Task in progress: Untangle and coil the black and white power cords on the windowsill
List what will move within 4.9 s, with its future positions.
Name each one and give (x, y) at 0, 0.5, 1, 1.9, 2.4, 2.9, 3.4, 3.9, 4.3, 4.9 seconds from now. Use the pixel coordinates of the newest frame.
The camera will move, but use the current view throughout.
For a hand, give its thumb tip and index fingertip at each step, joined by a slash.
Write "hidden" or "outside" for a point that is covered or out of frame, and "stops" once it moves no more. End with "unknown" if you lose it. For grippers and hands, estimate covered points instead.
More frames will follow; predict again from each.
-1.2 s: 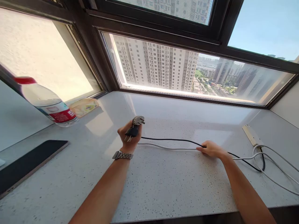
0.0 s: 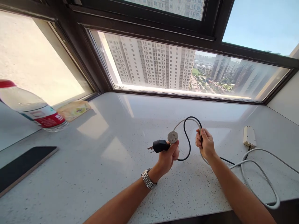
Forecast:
black and white power cords: (188, 128) (176, 144) (176, 143) (167, 137) (170, 137) (171, 121) (173, 137) (165, 136) (168, 137) (171, 141)
left hand: (179, 142)/(171, 152) (172, 136)/(167, 145) (174, 137)/(172, 142) (156, 125)/(154, 131) (167, 130)/(167, 134) (169, 134)/(163, 147) (188, 151)/(176, 158) (183, 152)/(181, 137) (188, 158)/(182, 138) (148, 125)/(155, 134)
right hand: (201, 128)/(197, 132) (177, 151)/(178, 155) (173, 154)/(175, 159) (184, 144)/(191, 155) (180, 145)/(184, 156) (186, 137)/(187, 150) (180, 157)/(183, 158) (171, 156)/(179, 150) (178, 153)/(178, 148) (181, 145)/(178, 143)

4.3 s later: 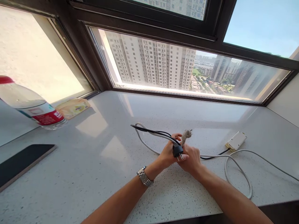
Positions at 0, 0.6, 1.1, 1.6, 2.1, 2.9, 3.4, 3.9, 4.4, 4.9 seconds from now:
black and white power cords: (167, 137) (171, 141) (179, 156) (177, 144) (173, 142) (181, 151) (186, 161) (175, 135) (168, 129) (161, 131)
left hand: (188, 158)/(182, 137) (148, 124)/(155, 133) (172, 133)/(176, 141) (184, 144)/(180, 140) (173, 164)/(171, 161) (173, 153)/(178, 151) (175, 154)/(180, 153) (155, 134)/(160, 129) (137, 133)/(143, 128) (130, 136)/(132, 131)
right hand: (177, 153)/(178, 148) (180, 144)/(177, 143) (189, 136)/(186, 139) (178, 153)/(174, 154) (175, 154)/(178, 160) (187, 140)/(181, 131) (190, 147)/(183, 146) (195, 154)/(197, 152) (221, 119)/(226, 125) (219, 138)/(219, 134)

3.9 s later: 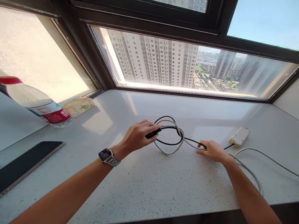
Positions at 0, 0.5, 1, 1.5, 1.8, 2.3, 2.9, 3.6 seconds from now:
black and white power cords: (177, 133) (169, 127) (163, 129) (158, 131) (165, 131) (167, 139) (168, 130) (143, 108)
long cream power strip: (240, 136) (240, 136) (240, 136) (240, 136) (240, 136) (191, 110) (145, 113) (145, 113)
small white power strip: hidden hidden hidden hidden (242, 133) (203, 111) (153, 95) (153, 95)
left hand: (156, 132)/(162, 127) (139, 131)/(145, 125) (133, 134)/(134, 129) (132, 135)/(130, 133) (136, 138)/(138, 132) (140, 146)/(146, 139) (149, 136)/(148, 131) (138, 111)/(137, 114)
right hand: (197, 151)/(199, 150) (224, 117)/(229, 123) (222, 136)/(222, 132) unknown

